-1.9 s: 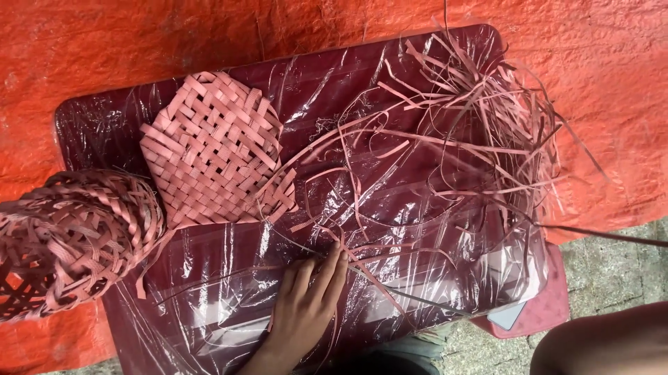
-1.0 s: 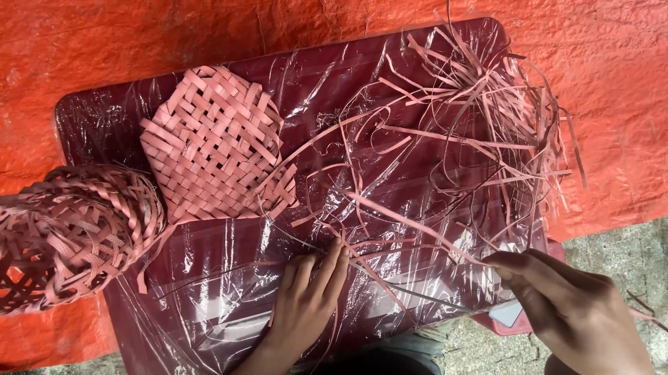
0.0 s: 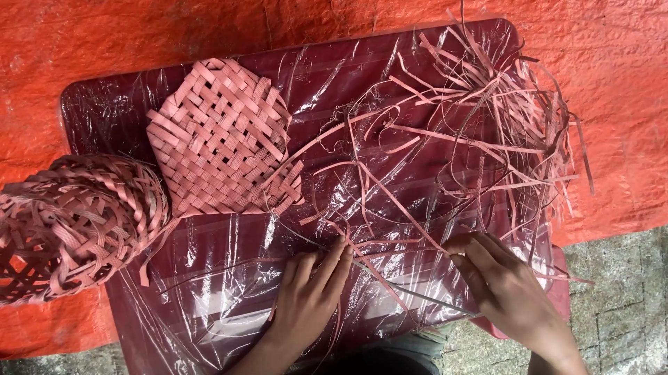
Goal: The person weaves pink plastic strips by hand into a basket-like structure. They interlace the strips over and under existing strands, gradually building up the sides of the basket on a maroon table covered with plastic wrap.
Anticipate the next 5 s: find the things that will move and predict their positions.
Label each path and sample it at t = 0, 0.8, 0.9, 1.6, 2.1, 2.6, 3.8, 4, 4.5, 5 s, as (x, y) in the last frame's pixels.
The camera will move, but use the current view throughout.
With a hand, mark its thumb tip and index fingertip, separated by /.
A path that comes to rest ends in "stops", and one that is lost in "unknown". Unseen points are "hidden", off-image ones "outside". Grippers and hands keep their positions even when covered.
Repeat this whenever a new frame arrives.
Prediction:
long pink plastic strip: (446, 252) (430, 257) (430, 252) (427, 243) (414, 282) (398, 300) (377, 282) (373, 280) (375, 271) (374, 267)
left hand: (329, 274)/(348, 249) (328, 271)/(347, 249) (327, 273)/(347, 249) (330, 270)/(346, 250) (328, 268)/(344, 250) (328, 271)/(346, 250) (338, 271)/(346, 250) (337, 271)/(346, 251) (362, 279)/(344, 251) (366, 280)/(343, 251)
right hand: (463, 263)/(445, 253) (442, 263)/(418, 258) (441, 262)/(420, 252) (434, 246)/(420, 251) (420, 281)/(394, 258) (407, 312)/(388, 297) (370, 299)/(362, 307) (371, 297)/(365, 307) (361, 301)/(354, 306) (361, 316)/(358, 308)

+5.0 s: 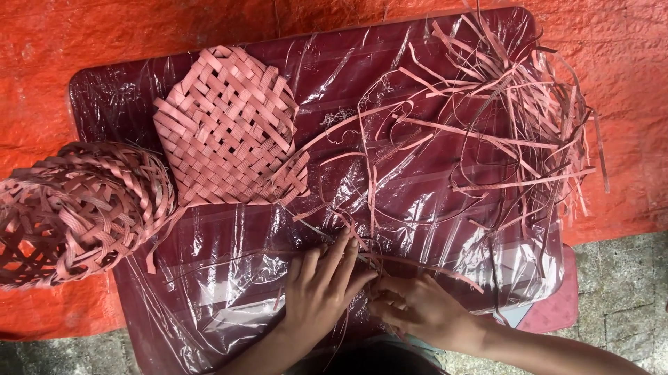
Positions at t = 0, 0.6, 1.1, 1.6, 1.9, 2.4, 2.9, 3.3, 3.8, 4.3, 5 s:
long pink plastic strip: (384, 260) (387, 253) (411, 243) (429, 248) (428, 246) (446, 236) (459, 230) (458, 229) (427, 235) (427, 236) hidden
left hand: (375, 273)/(353, 243) (377, 272)/(353, 239) (367, 266)/(352, 241) (365, 261)/(353, 237) (365, 259)/(352, 240) (364, 260)/(352, 242) (359, 257)/(350, 242) (363, 260)/(352, 242) (352, 262)/(356, 241) (345, 264)/(358, 243) (360, 261)/(355, 253)
right hand: (369, 309)/(367, 300) (391, 306)/(388, 316) (431, 261)/(426, 247) (539, 306)/(529, 279) (400, 247)/(393, 238) (402, 225)/(378, 222) (392, 219)/(379, 223) (385, 221)/(366, 219) (377, 282)/(388, 278) (390, 282)/(380, 254) (405, 286)/(380, 272)

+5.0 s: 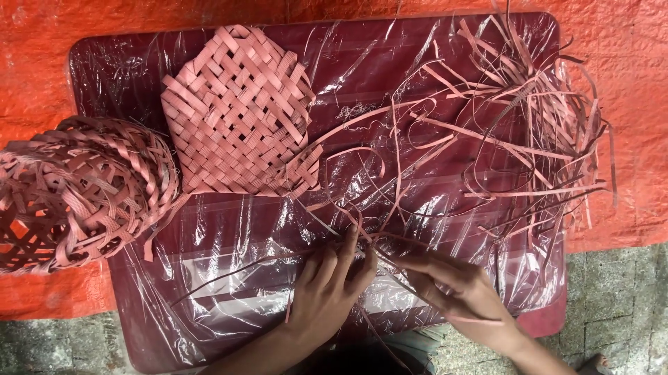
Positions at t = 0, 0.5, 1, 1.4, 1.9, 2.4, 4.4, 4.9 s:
left hand: (371, 257)/(368, 248) (372, 255)/(368, 250) (369, 258)/(367, 249) (364, 259)/(369, 244) (362, 260)/(368, 247) (358, 260)/(368, 243) (376, 255)/(357, 234) (375, 257)/(354, 236)
right hand: (419, 285)/(396, 269) (396, 287)/(385, 268) (418, 284)/(402, 249) (401, 269)/(398, 255) (389, 260)/(386, 259) (391, 266)/(388, 269) (420, 230)/(401, 240) (416, 231)/(387, 236)

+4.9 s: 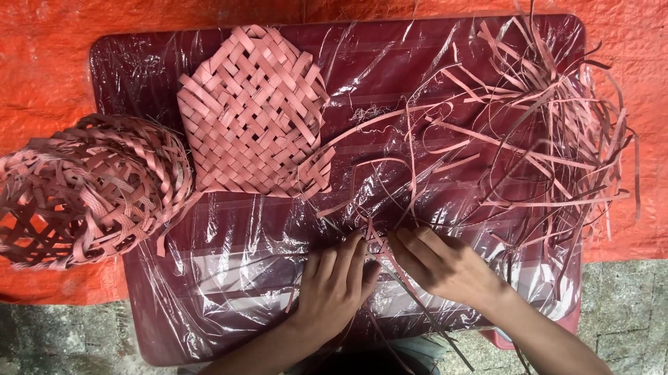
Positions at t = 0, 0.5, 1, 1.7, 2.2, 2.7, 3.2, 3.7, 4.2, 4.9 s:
flat pink woven mat: (255, 115) (255, 115) (255, 115) (255, 115) (255, 115) (255, 115) (255, 115) (255, 100) stops
left hand: (381, 265)/(361, 243) (382, 270)/(358, 238) (380, 269)/(366, 236) (380, 274)/(369, 241) (325, 285)/(362, 243) (330, 269)/(353, 239) (322, 233)/(328, 215) (287, 197)/(290, 174) (351, 253)/(360, 239) (348, 259)/(362, 242)
right hand: (424, 240)/(395, 244) (396, 248)/(388, 240) (408, 255)/(385, 241) (394, 265)/(386, 237) (426, 245)/(392, 233) (384, 242)/(379, 228) (379, 251)/(378, 227) (384, 253)/(381, 231) stops

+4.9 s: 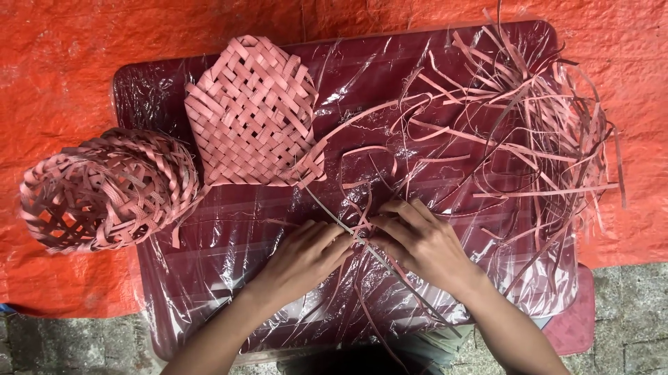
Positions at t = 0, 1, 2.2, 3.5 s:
right hand: (372, 246)/(370, 226) (373, 248)/(370, 231) (372, 250)/(368, 232) (360, 234)/(364, 224)

